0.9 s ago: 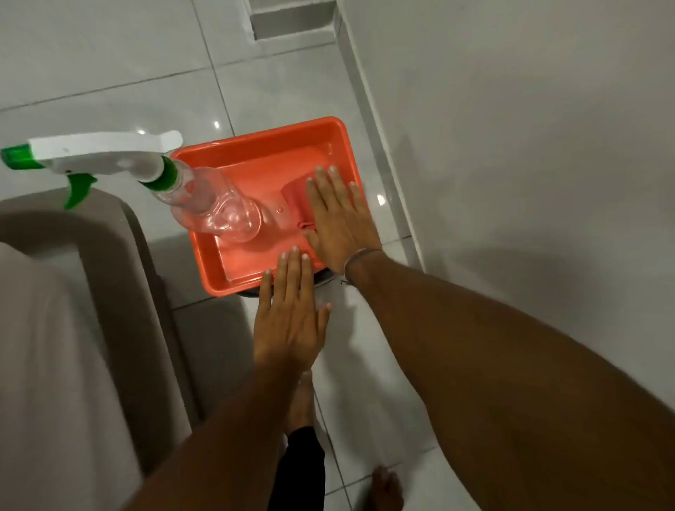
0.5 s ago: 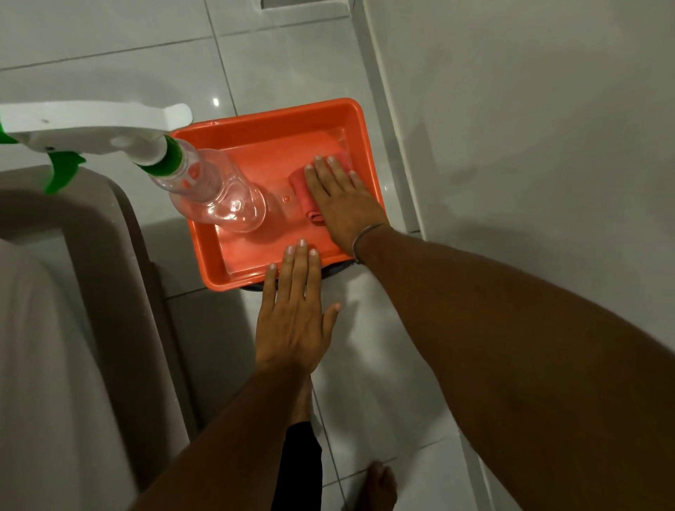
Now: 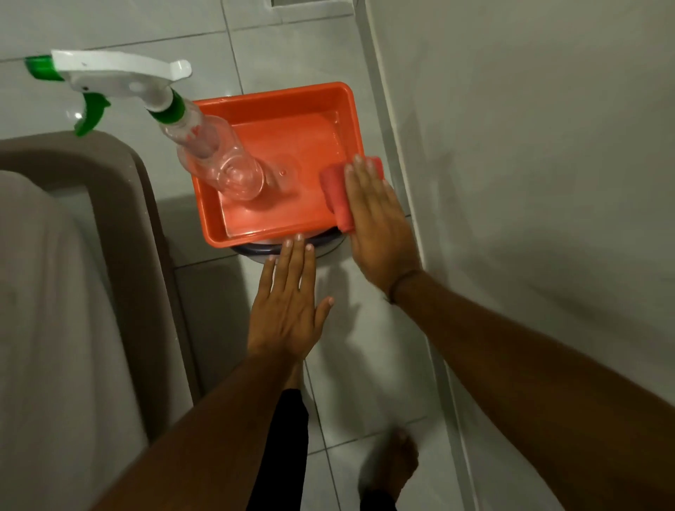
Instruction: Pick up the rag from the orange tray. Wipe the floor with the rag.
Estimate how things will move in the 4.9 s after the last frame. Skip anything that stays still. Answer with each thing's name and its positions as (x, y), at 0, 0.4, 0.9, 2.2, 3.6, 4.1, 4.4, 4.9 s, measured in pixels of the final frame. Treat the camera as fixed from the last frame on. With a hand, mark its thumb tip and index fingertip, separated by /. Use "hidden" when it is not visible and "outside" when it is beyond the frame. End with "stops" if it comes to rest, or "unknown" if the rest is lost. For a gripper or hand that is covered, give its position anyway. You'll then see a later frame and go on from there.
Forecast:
red folded rag: (343, 190) (390, 365) (382, 292) (404, 331) (410, 354) (403, 339) (398, 307) (394, 299)
left hand: (329, 296)/(302, 250) (367, 391)/(340, 349) (370, 345)/(351, 317) (360, 343)/(347, 319) stops
right hand: (357, 222)/(363, 180) (391, 394)/(397, 352) (382, 308)/(387, 283) (405, 345)/(412, 326) (411, 366)/(419, 348) (403, 347)/(409, 329) (397, 321)/(406, 304) (393, 309)/(400, 290)

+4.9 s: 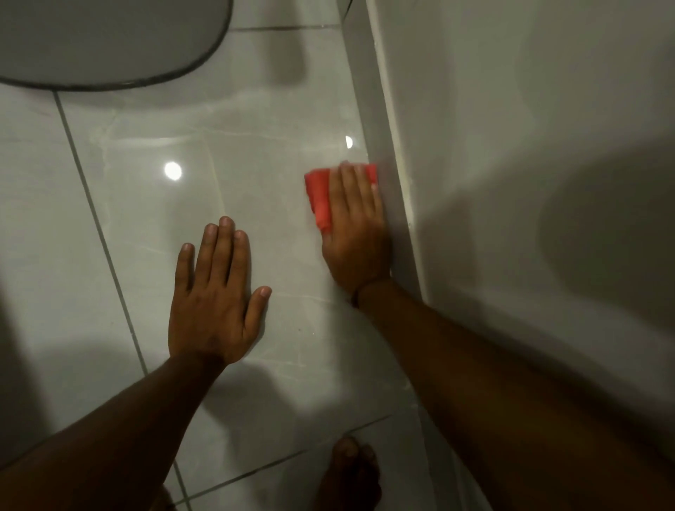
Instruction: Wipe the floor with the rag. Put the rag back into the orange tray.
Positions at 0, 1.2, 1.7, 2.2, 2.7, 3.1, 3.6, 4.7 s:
red folded rag: (329, 191) (367, 335) (364, 320) (357, 286) (352, 273) (340, 222) (378, 369) hidden
left hand: (261, 285)/(231, 231) (261, 284)/(232, 230) (261, 284)/(232, 231) (260, 285)/(231, 231) (261, 284)/(232, 230) (260, 283)/(231, 230) (251, 304)/(217, 247) unknown
right hand: (326, 210)/(342, 174) (360, 350)/(376, 315) (357, 326)/(373, 292) (353, 301)/(369, 267) (341, 278)/(361, 242) (344, 250)/(358, 216) (383, 391)/(389, 353) unknown

